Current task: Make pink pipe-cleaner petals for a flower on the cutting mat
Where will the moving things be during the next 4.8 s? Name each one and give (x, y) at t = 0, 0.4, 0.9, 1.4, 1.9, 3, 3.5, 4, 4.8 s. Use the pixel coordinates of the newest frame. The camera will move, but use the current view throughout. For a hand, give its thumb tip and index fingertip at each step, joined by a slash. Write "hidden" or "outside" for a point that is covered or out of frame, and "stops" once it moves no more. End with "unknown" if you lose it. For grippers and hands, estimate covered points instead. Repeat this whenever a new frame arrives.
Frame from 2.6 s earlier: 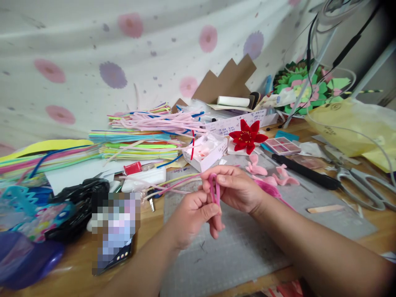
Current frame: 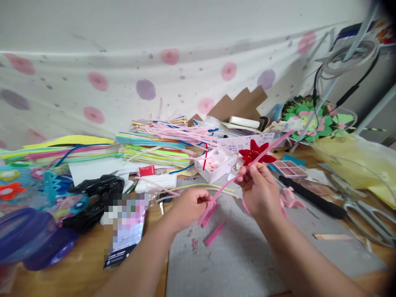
long pink pipe cleaner: (243, 173) (219, 191) (200, 199) (201, 199) (201, 192) (201, 191) (201, 186) (202, 191) (232, 223)
left hand: (214, 203)/(215, 206) (196, 180)/(200, 177) (188, 174)/(188, 175) (192, 176)/(185, 174) (184, 172)/(180, 175) (189, 174)/(184, 180) (184, 174)/(178, 178) (185, 176)/(180, 168) (230, 225)/(228, 233)
right hand: (249, 165)/(251, 169) (233, 176)/(234, 179) (211, 197)/(208, 198) (213, 196)/(206, 196) (218, 196)/(207, 192) (210, 198)/(203, 194) (220, 191)/(219, 202) (222, 194)/(222, 202) (239, 228)/(244, 235)

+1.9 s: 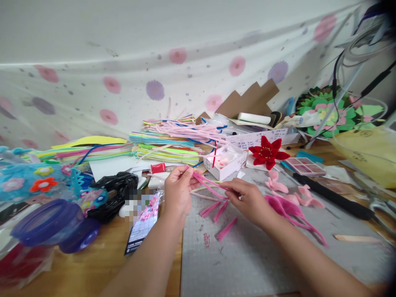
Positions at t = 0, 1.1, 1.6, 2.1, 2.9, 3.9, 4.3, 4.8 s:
long pink pipe cleaner: (212, 187) (212, 186) (212, 182) (212, 187) (243, 219) (236, 178) (235, 178) (231, 199)
left hand: (195, 167)/(190, 171) (200, 170)/(194, 175) (195, 170)/(189, 174) (196, 172)/(190, 164) (241, 220)/(240, 228) (237, 196)/(237, 197) (236, 200)/(235, 205) (232, 193)/(229, 196)
right hand: (228, 191)/(218, 187) (221, 194)/(213, 190) (230, 187)/(230, 197) (233, 190)/(233, 198) (250, 223)/(256, 231) (236, 202)/(239, 211) (236, 194)/(236, 196) (242, 186)/(243, 191)

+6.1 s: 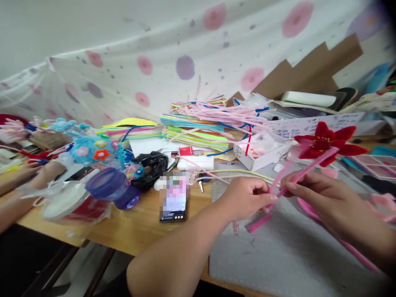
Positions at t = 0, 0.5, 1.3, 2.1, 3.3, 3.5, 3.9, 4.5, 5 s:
long pink pipe cleaner: (280, 188) (254, 174) (258, 172) (251, 168) (257, 174) (262, 178) (264, 177) (263, 172) (254, 168)
short pink pipe cleaner piece: (260, 222) (261, 221) (275, 191) (273, 191) (279, 183) (277, 186) (283, 189) (275, 183) (266, 189)
left hand: (277, 200)/(272, 206) (264, 182)/(260, 182) (268, 179)/(261, 180) (266, 177)/(258, 179) (266, 182)/(262, 186) (271, 188)/(269, 191) (279, 187)/(277, 189) (281, 181)/(274, 184) (265, 174)/(263, 177)
right hand: (286, 184)/(284, 189) (278, 217)/(276, 225) (297, 202)/(291, 204) (298, 199)/(288, 201) (308, 192)/(303, 194) (299, 194)/(293, 195) (287, 196)/(280, 187) (273, 192)/(267, 184) (282, 201)/(282, 213)

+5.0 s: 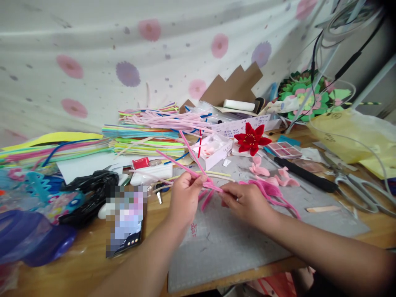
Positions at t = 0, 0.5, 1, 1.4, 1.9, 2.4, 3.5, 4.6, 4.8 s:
long pink pipe cleaner: (198, 172) (200, 173) (204, 177) (203, 178) (195, 170) (197, 172) (216, 170) (216, 173) (209, 173)
short pink pipe cleaner piece: (212, 187) (214, 181) (214, 191) (216, 193) (214, 192) (199, 189) hidden (209, 206) (206, 204)
short pink pipe cleaner piece: (207, 200) (207, 200) (207, 200) (207, 200) (207, 200) (209, 205) (221, 175) (217, 179) (213, 180)
left hand: (206, 175)/(206, 178) (209, 176)/(206, 180) (210, 177)/(206, 181) (206, 175)/(201, 179) (205, 172)/(205, 176) (202, 172)/(201, 179) (209, 181)/(209, 187) (215, 183)/(217, 183) (212, 178)/(211, 181)
right hand: (223, 195)/(224, 205) (213, 189)/(214, 199) (221, 199)/(227, 210) (225, 200)/(231, 209) (216, 200)/(217, 205) (216, 207)/(212, 205) (227, 177)/(229, 179) (219, 182)/(218, 186) (217, 185)/(221, 196)

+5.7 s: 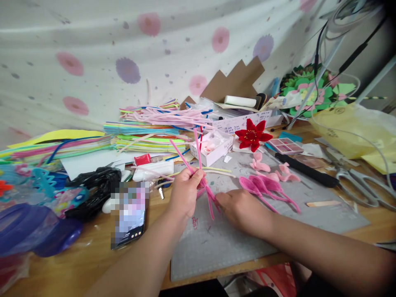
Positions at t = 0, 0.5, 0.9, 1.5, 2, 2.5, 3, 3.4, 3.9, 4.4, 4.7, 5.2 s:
long pink pipe cleaner: (197, 169) (181, 161) (194, 164) (212, 169) (218, 170) (210, 166) (215, 167) (204, 174) (186, 167) (193, 168) (207, 173) (220, 171)
short pink pipe cleaner piece: (211, 210) (191, 187) (192, 195) (202, 208) (196, 221) (207, 214) (215, 216) (223, 227) (209, 224) (203, 219) (209, 206) (222, 200)
short pink pipe cleaner piece: (210, 195) (196, 182) hidden hidden hidden hidden (210, 206) (215, 217) (203, 214) (196, 214) (201, 201) (214, 197)
short pink pipe cleaner piece: (199, 194) (199, 194) (207, 188) (223, 176) (222, 172) (215, 171) (214, 170) (208, 186) (205, 204) (208, 215) (216, 201) (231, 195)
left hand: (204, 169)/(203, 174) (193, 161)/(194, 163) (202, 166)/(204, 173) (217, 178)/(216, 189) (215, 180)/(214, 187) (216, 175)/(217, 184) (209, 172)/(212, 178) (211, 174)/(211, 178) (193, 165)/(193, 170) (200, 167)/(199, 173) (199, 164)/(206, 170) (221, 184)/(214, 190)
right hand: (225, 204)/(223, 209) (207, 184)/(199, 181) (218, 189)/(216, 193) (232, 174)/(232, 177) (230, 173)/(230, 176) (222, 179)/(224, 164) (218, 176)/(224, 186) (213, 189)/(219, 200) (210, 210)/(220, 223) (203, 199)/(209, 212) (209, 181)/(212, 190) (218, 176)/(223, 183)

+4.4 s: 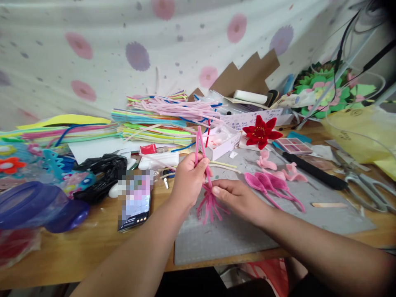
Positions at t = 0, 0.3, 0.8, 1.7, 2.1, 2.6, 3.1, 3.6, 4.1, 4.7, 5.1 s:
long pink pipe cleaner: (202, 158) (216, 164) (229, 164) (239, 161) (233, 163) (232, 165) (235, 161) (235, 157) (231, 155) (237, 157) (240, 159)
short pink pipe cleaner piece: (210, 209) (217, 196) (230, 192) (237, 187) (232, 188) (234, 193) (233, 180) (233, 174) (231, 180) (231, 171) (233, 174)
short pink pipe cleaner piece: (204, 204) (210, 191) (223, 189) (230, 181) (226, 186) hidden hidden hidden hidden hidden hidden
short pink pipe cleaner piece: (217, 205) (226, 192) (239, 187) (253, 186) (245, 187) (246, 190) (245, 185) (243, 181) hidden hidden hidden
left hand: (209, 158)/(208, 165) (210, 154)/(215, 162) (229, 177)/(222, 182) (226, 169)/(226, 173) (235, 181)/(229, 183) (238, 184)/(229, 189) (236, 176)/(232, 186) (234, 178)/(233, 187) (235, 172)/(233, 179) (232, 177)/(231, 188) (232, 178)/(231, 190)
right hand: (212, 190)/(216, 203) (218, 172)/(220, 181) (228, 168)/(231, 176) (237, 166)/(242, 170) (231, 168)/(235, 172) (231, 170)/(235, 174) (232, 165)/(236, 170) (234, 161)/(237, 166) (229, 157)/(229, 162) (234, 160)/(239, 166) (237, 161)/(242, 171)

